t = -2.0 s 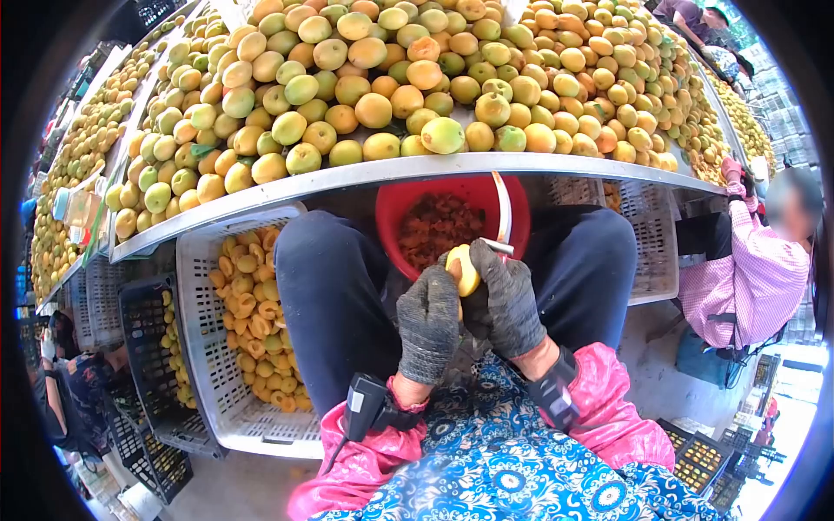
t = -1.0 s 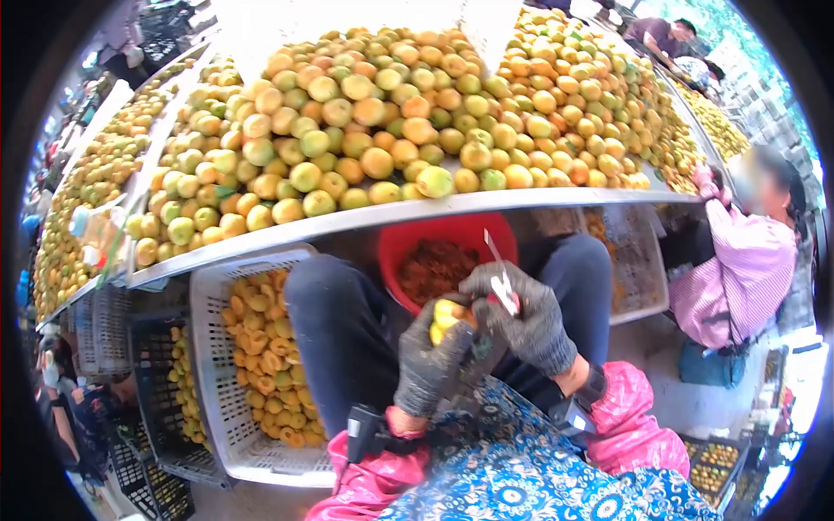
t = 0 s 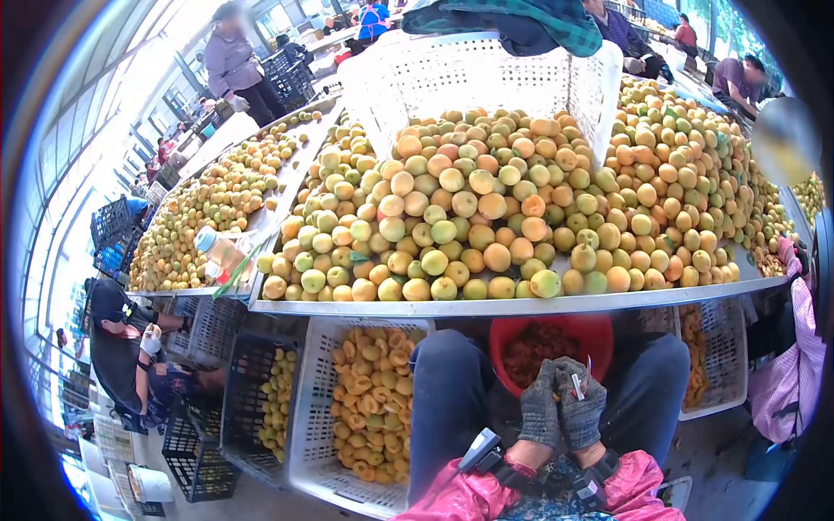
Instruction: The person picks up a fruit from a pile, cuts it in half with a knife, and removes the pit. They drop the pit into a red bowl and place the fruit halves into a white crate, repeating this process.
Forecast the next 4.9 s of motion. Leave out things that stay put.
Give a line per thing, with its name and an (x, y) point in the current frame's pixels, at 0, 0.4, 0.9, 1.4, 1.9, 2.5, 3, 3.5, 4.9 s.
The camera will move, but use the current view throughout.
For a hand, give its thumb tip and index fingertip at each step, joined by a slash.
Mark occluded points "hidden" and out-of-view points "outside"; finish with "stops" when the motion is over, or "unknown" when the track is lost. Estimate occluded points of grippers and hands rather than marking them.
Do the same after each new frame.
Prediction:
curved knife with red handle: (579, 384) (612, 376) (624, 372) (597, 401) (589, 369) (594, 361) (573, 363) (576, 390) (563, 384)
yellow apricot: (555, 395) (560, 382) (547, 396) (516, 412) hidden hidden hidden hidden hidden
yellow-green apricot: (434, 262) (434, 262) (434, 262) (434, 262) (434, 262) (438, 255) (551, 337) (573, 369) (556, 381)
left hand: (543, 362)/(558, 369) (543, 361)/(569, 367) (525, 372)/(570, 373) (488, 395)/(530, 380) (385, 330)/(366, 312) (452, 260)/(435, 249) (542, 345)/(552, 324) (578, 380)/(571, 348) (574, 392)/(560, 367)
right hand: (560, 376)/(559, 367) (578, 367)/(579, 359) (593, 368)/(590, 355) (569, 410)/(572, 398) (583, 386)/(588, 373) (589, 375)/(585, 370) (571, 377)/(563, 367) (574, 401)/(562, 387) (560, 426)/(573, 352)

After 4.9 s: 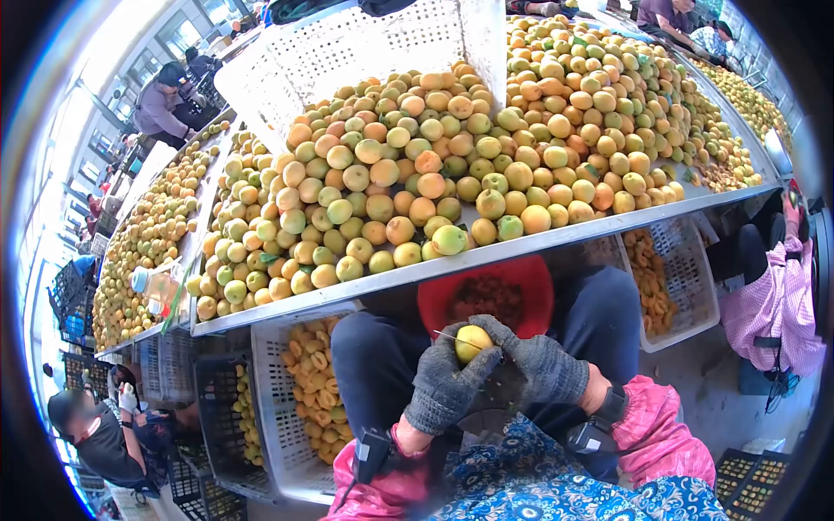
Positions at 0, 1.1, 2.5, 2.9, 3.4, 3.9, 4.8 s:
curved knife with red handle: (480, 346) (508, 303) (539, 296) (503, 320) (466, 333) (502, 289) (505, 278)
yellow-green apricot: (472, 344) (460, 389) (477, 377) (476, 360) (444, 378) (289, 365) hidden
left hand: (495, 353)/(475, 328) (469, 404)/(476, 368) (508, 386)/(487, 358) (488, 370)/(470, 337) (451, 388)/(441, 345) (312, 359)/(269, 326) (417, 234)/(391, 211)
right hand: (489, 392)/(483, 309) (503, 316)/(488, 316) (500, 307)/(495, 307) (483, 352)/(480, 348) (452, 368)/(443, 366) (487, 311)/(493, 306) (507, 298)/(507, 289)

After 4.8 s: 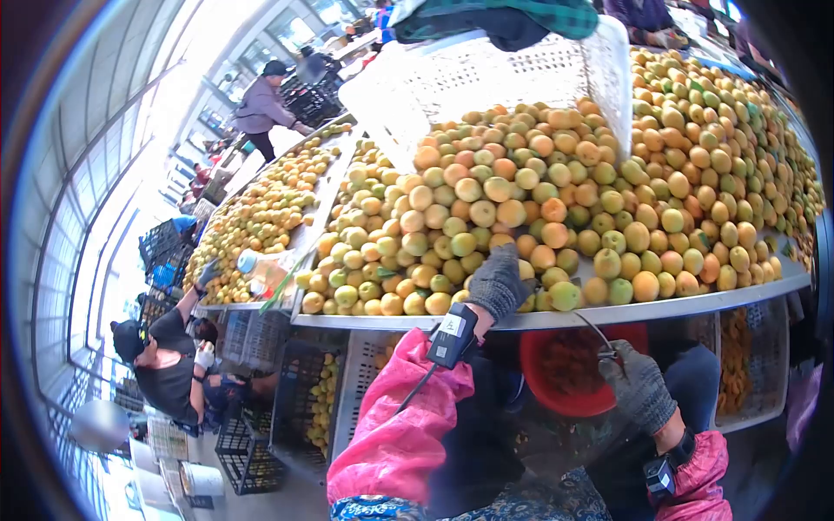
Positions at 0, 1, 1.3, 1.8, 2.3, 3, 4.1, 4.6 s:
curved knife with red handle: (606, 346) (552, 374) (580, 421) (573, 423) (572, 414) (551, 403) (562, 398) (576, 397)
yellow-orange apricot: (513, 264) (553, 398) (552, 414) (538, 425) (545, 408) (542, 404) (558, 398) (558, 383)
left hand: (534, 282)/(513, 255) (546, 414)/(555, 380) (564, 439)/(556, 391) (543, 448)/(549, 408) (539, 430)/(548, 389) (562, 421)/(543, 393) (570, 413)/(565, 389) (567, 393)/(567, 377)
right hand: (602, 366)/(605, 356) (555, 425)/(555, 407) (574, 439)/(573, 422) (572, 441)/(579, 427) (562, 433)/(569, 415) (551, 437)/(560, 386) (565, 417)/(558, 380) (564, 416)/(569, 365)

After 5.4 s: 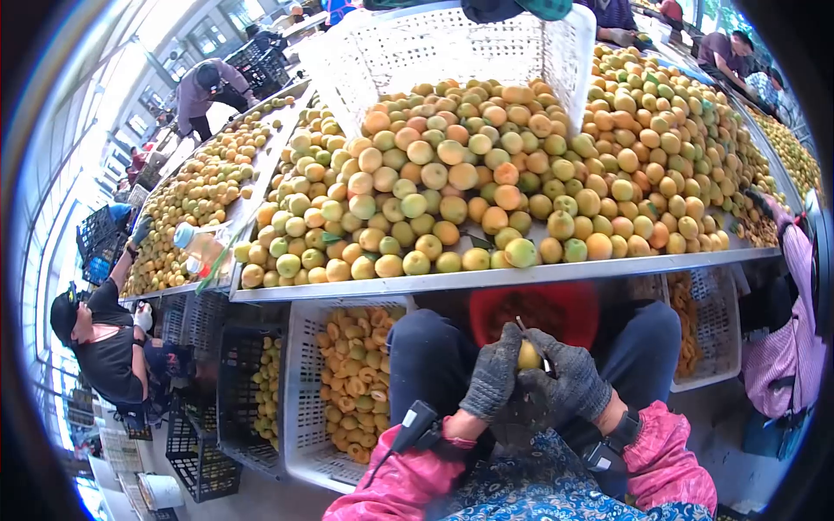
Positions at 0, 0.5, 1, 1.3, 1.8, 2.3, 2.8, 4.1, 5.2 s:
curved knife with red handle: (542, 358) (542, 340) (577, 331) (589, 327) (466, 292) (544, 265) (554, 259) (528, 309) (539, 358)
yellow-orange apricot: (526, 356) (523, 339) (524, 347) (513, 354) (469, 385) (484, 379) (515, 374) hidden (515, 336)
left hand: (516, 345)/(519, 333) (508, 330)/(515, 337) (499, 326)/(525, 330) (477, 329)/(525, 336) (446, 366)/(479, 363) (459, 352)/(497, 353) (499, 347)/(523, 357) (503, 341)/(528, 332) (497, 319)/(524, 329)
right hand: (522, 377)/(528, 331) (518, 346)/(525, 325) (579, 323)/(545, 332) (593, 320)/(552, 336) (420, 307)/(417, 294) (506, 253)/(487, 261) (516, 260)/(503, 268) (496, 311)/(490, 304) (527, 361)/(528, 334)

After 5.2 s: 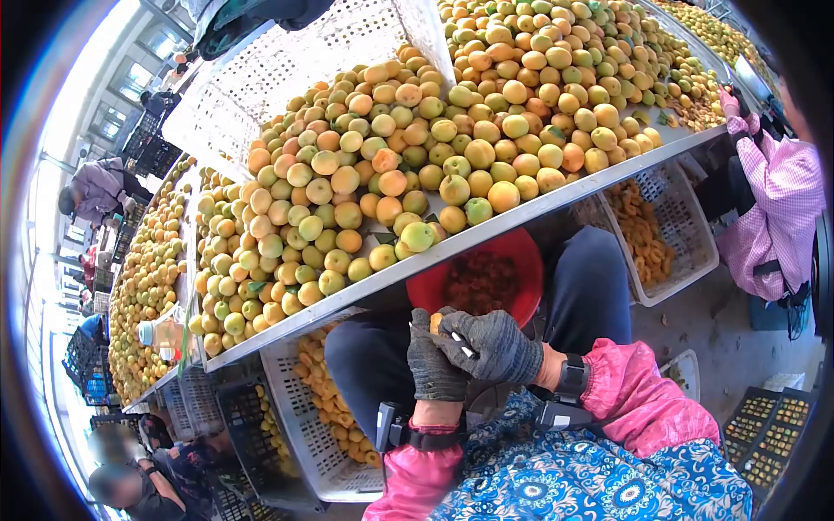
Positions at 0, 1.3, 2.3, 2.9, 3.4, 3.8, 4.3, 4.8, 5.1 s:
curved knife with red handle: (459, 341) (468, 303) (411, 292) (435, 323) (454, 329) (451, 320) (458, 337) (442, 332) (478, 296)
pale yellow apricot: hidden (242, 256) (370, 282) (403, 319) (413, 341) (411, 317) (426, 329) (421, 329) (416, 325)
left hand: (414, 311)/(444, 312) (255, 254)/(238, 252) (350, 289)/(372, 258) (402, 333)/(399, 298) (432, 354)/(415, 318) (419, 342)/(397, 303) (436, 345)/(421, 319) (445, 342)/(417, 316) (438, 336)/(411, 311)
right hand: (447, 349)/(440, 322) (472, 318)/(467, 297) (410, 315)/(410, 298) (438, 341)/(430, 322) (461, 350)/(463, 331) (445, 348)/(444, 326) (460, 364)/(451, 336) (458, 374)/(456, 334) (465, 334)/(459, 324)

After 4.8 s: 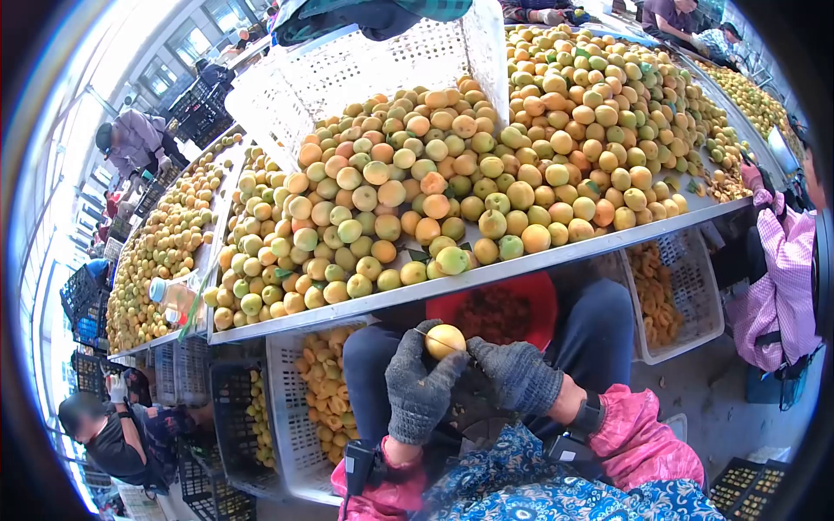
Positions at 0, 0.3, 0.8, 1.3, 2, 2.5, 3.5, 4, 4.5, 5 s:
curved knife with red handle: (461, 350) (504, 321) (482, 370) (482, 339) (496, 317) (517, 311) (473, 315) (489, 314) (470, 315) (484, 308)
pale yellow apricot: (444, 343) (440, 339) (458, 363) (468, 340) (469, 324) (456, 361) (459, 413) (452, 338) (451, 352) (409, 343)
left hand: (465, 358)/(444, 330) (458, 352)/(437, 325) (446, 360)/(463, 352) (465, 346)/(457, 316) (474, 339)/(471, 336) (426, 335)/(463, 346) (443, 369)/(464, 367) (422, 313)/(459, 315) (439, 319)/(455, 312) (373, 311)/(427, 318)
right hand: (468, 391)/(474, 354) (486, 353)/(480, 344) (470, 383)/(461, 341) (455, 355)/(460, 328) (475, 318)/(471, 321) (500, 304)/(479, 329) (462, 293)/(446, 317) (463, 325)/(463, 307) (454, 341)/(449, 321) (470, 326)/(469, 313)

